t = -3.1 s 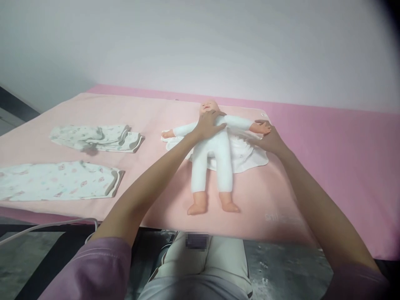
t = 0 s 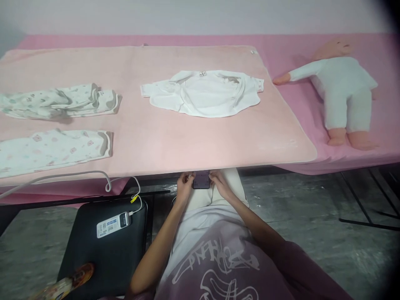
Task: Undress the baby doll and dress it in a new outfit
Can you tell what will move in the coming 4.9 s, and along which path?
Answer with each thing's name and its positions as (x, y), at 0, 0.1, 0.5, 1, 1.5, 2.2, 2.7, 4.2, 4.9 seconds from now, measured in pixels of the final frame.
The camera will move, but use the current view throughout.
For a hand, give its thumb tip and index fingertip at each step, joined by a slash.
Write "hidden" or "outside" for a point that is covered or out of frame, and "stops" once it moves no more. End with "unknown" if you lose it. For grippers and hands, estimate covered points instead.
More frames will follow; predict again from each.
left hand: (194, 174)/(194, 175) (194, 174)/(194, 175) (194, 174)/(194, 175) (195, 179)/(193, 175) (192, 174)/(193, 174) (195, 163)/(193, 161) (195, 161)/(194, 159) (192, 168)/(193, 171) (193, 176)/(191, 172)
right hand: (209, 175)/(210, 175) (209, 175)/(210, 175) (209, 175)/(209, 176) (208, 176)/(209, 176) (209, 172)/(209, 177) (207, 173)/(210, 177) (209, 174)/(208, 178) (204, 183)/(208, 183) (203, 185)/(209, 183)

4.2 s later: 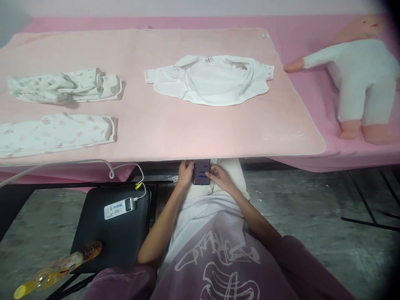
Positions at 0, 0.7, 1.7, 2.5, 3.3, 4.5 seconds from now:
left hand: (194, 159)/(195, 161) (194, 166)/(193, 162) (196, 162)/(194, 163) (185, 176)/(185, 175) (161, 83)/(154, 85) (148, 61)/(140, 58)
right hand: (206, 173)/(210, 174) (205, 175)/(210, 174) (209, 168)/(210, 173) (224, 173)/(224, 177) (253, 86)/(262, 89) unknown

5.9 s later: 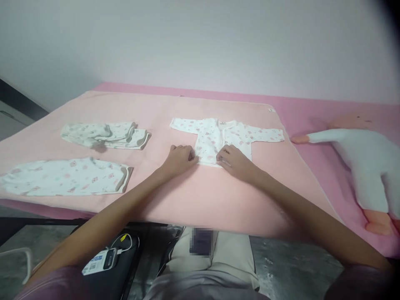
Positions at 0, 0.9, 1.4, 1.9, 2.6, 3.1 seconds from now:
pink-patterned white baby shirt: (222, 140) (223, 145) (222, 144) (221, 144) (223, 140) (220, 156)
left hand: (198, 157)/(191, 159) (214, 131)/(216, 125) (181, 117)/(176, 116) (227, 101)/(225, 104) (215, 130)/(213, 126) (210, 150)/(203, 142)
right hand: (219, 161)/(218, 163) (265, 132)/(269, 122) (273, 117)/(274, 122) unknown

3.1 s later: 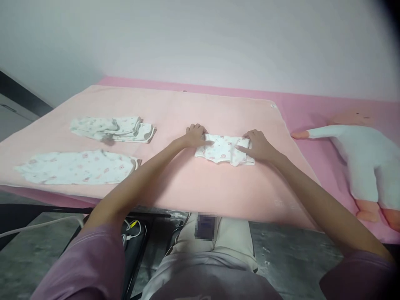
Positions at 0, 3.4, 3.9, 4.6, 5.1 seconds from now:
pink-patterned white baby shirt: (224, 149) (103, 165) stops
green-patterned white baby shirt: (111, 128) (379, 157) (333, 164) (219, 151) (219, 146)
left hand: (214, 144)/(207, 137) (335, 191)/(308, 176) (260, 200)/(233, 172) (193, 132)/(189, 130) (189, 125)/(187, 118)

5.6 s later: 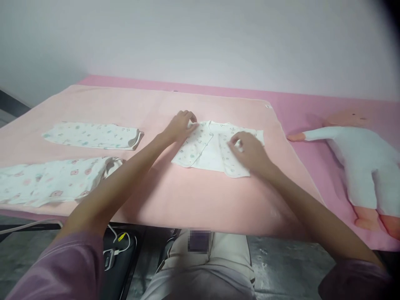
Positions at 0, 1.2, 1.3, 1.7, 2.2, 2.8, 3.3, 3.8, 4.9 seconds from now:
left hand: (197, 125)/(195, 122) (185, 133)/(176, 130) (184, 136)/(175, 133) (179, 123)/(172, 119) (208, 170)/(194, 165) (191, 159)/(191, 152) (198, 158)/(198, 157) (211, 159)/(212, 156) (173, 152)/(175, 140)
right hand: (230, 143)/(232, 145) (217, 152)/(219, 156) (218, 150)/(219, 154) (209, 152)/(212, 156) (223, 164)/(226, 164) (233, 173)/(234, 171) (203, 142)/(211, 141) unknown

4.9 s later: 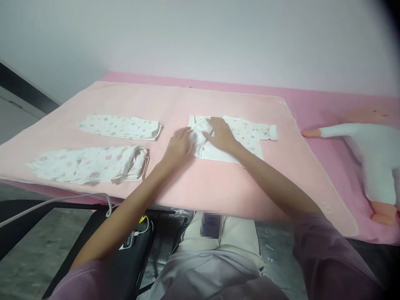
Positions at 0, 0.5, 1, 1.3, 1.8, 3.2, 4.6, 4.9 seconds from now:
green-patterned white baby shirt: (226, 138) (228, 139) (232, 140) (231, 140) (228, 141) (232, 136) (236, 136) (236, 136)
dark smartphone: (211, 226) (211, 226) (211, 226) (211, 226) (211, 226) (211, 226) (216, 218) (218, 219)
left hand: (192, 143)/(193, 132) (216, 137)/(216, 132) (252, 117)/(246, 120) (251, 125)/(251, 121) (219, 120)/(214, 114) (214, 144)/(208, 128) (207, 211)/(211, 205) (210, 212)/(216, 204)
right hand: (204, 131)/(206, 121) (235, 156)/(245, 156) (274, 150)/(284, 152) (282, 147)/(282, 142) (273, 137)/(277, 127) (247, 154)/(243, 138) (220, 219)/(223, 216) (225, 217)/(220, 209)

